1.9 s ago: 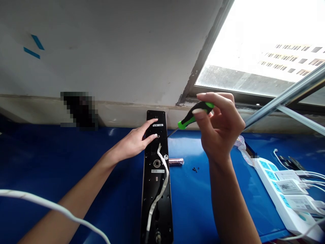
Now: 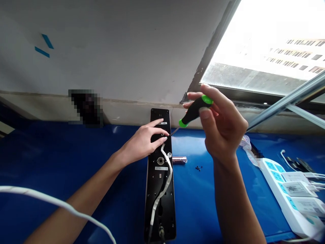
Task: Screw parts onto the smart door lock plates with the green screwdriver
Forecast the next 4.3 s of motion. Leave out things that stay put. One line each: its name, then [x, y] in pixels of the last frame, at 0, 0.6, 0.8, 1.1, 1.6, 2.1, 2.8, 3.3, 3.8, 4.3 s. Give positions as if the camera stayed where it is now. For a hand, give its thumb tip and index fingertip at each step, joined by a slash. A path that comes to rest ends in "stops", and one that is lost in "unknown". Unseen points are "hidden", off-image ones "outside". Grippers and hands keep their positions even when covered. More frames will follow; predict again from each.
green and black screwdriver: [191, 115] [197, 119] [192, 115] [193, 118] [194, 115] [192, 114] [193, 115] [193, 116] [195, 115] [196, 117]
right hand: [201, 116]/[206, 89] [194, 118]/[203, 97] [206, 114]/[205, 90] [199, 116]/[203, 96] [203, 115]/[204, 90] [187, 122]/[195, 95] [187, 120]/[198, 94] [189, 121]/[196, 95] [190, 117]/[200, 93] [189, 122]/[200, 94]

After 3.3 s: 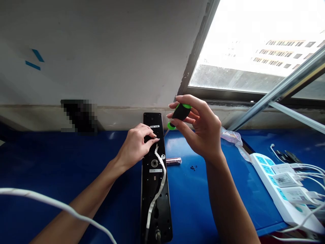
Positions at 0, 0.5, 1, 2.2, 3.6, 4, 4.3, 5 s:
green and black screwdriver: [177, 118] [179, 117] [179, 119] [216, 144] [196, 148] [197, 143] [198, 133] [188, 123]
small black screw: hidden hidden hidden [200, 169] [192, 180] [186, 174] [171, 174] [157, 155]
left hand: [159, 139]/[158, 139] [159, 140]/[158, 139] [160, 141]/[160, 136] [191, 176]/[191, 171] [183, 182]/[181, 179] [181, 173]/[183, 171] [164, 166]/[172, 162] [156, 159]/[159, 159]
right hand: [175, 123]/[177, 100] [175, 119]/[181, 97] [175, 124]/[181, 98] [211, 146]/[214, 136] [192, 154]/[191, 141] [192, 147]/[193, 134] [194, 132]/[196, 113] [184, 117]/[193, 106]

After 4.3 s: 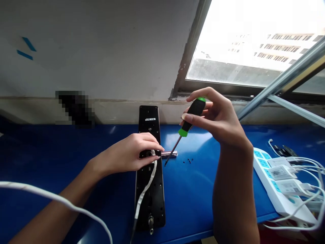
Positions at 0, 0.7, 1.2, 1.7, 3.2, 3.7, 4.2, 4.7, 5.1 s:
green and black screwdriver: [189, 122] [180, 113] [185, 111] [185, 110] [179, 123] [172, 126] [170, 127] [166, 128] [166, 126]
small black screw: [165, 165] [152, 147] [153, 144] [153, 144] [160, 147] stops
left hand: [158, 157]/[166, 153] [150, 150]/[153, 150] [151, 147]/[152, 148] [154, 149]/[158, 143] [155, 143]/[158, 144] [153, 143]/[155, 142] [151, 144]/[154, 141] [149, 144]/[143, 133] [149, 143]/[143, 133]
right hand: [184, 120]/[188, 103] [176, 107]/[186, 96] [182, 105]/[191, 94] [181, 105]/[190, 93] [174, 134]/[176, 106] [168, 137]/[163, 113] [165, 138]/[158, 113] [170, 132]/[163, 113] [175, 130]/[167, 109]

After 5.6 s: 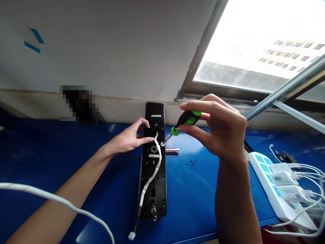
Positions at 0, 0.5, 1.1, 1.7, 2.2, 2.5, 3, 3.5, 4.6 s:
left hand: [155, 138]/[150, 128] [153, 139]/[151, 132] [147, 123]/[136, 128] [127, 115]/[117, 121] [125, 114]/[117, 120] stops
right hand: [180, 130]/[181, 105] [182, 121]/[185, 102] [194, 112]/[187, 100] [195, 111]/[189, 100] [195, 113]/[189, 100] [193, 113]/[187, 101] [194, 113]/[190, 99] [193, 114]/[189, 100] [195, 112]/[189, 100]

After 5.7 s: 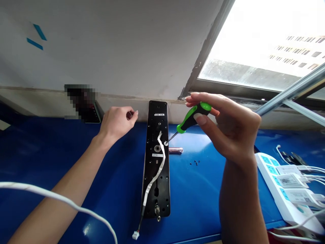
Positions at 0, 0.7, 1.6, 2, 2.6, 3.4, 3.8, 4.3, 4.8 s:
green and black screwdriver: [189, 121] [189, 122] [188, 122] [188, 120] [186, 122] [184, 127] stops
left hand: [138, 113]/[135, 119] [163, 143]/[164, 143] [162, 142]/[163, 141] [162, 143]/[162, 145] [162, 145]/[164, 146] [156, 157]/[162, 144] [158, 157]/[161, 145] stops
right hand: [196, 118]/[195, 96] [192, 121]/[194, 101] [202, 116]/[195, 99] [204, 115]/[196, 96] [190, 123]/[196, 100] [185, 137]/[185, 112] [185, 138]/[187, 113] [183, 138]/[186, 113] [182, 137]/[185, 112]

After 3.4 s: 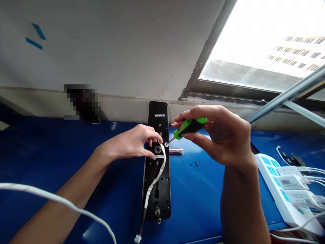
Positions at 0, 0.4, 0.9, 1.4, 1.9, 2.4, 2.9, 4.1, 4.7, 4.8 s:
green and black screwdriver: [186, 129] [187, 128] [188, 128] [188, 127] [188, 126] [186, 125] [187, 123] stops
left hand: [157, 158]/[162, 145] [159, 158]/[162, 146] [159, 158]/[161, 146] [159, 157]/[162, 145] [159, 158]/[162, 145] [159, 158]/[162, 145] [161, 155]/[161, 145] [162, 153]/[162, 145] stops
right hand: [187, 139]/[187, 114] [187, 140]/[189, 114] [185, 140]/[188, 115] [184, 138]/[187, 113] [183, 134]/[187, 112] [181, 133]/[183, 112] [181, 131]/[184, 109] [183, 126]/[186, 106] stops

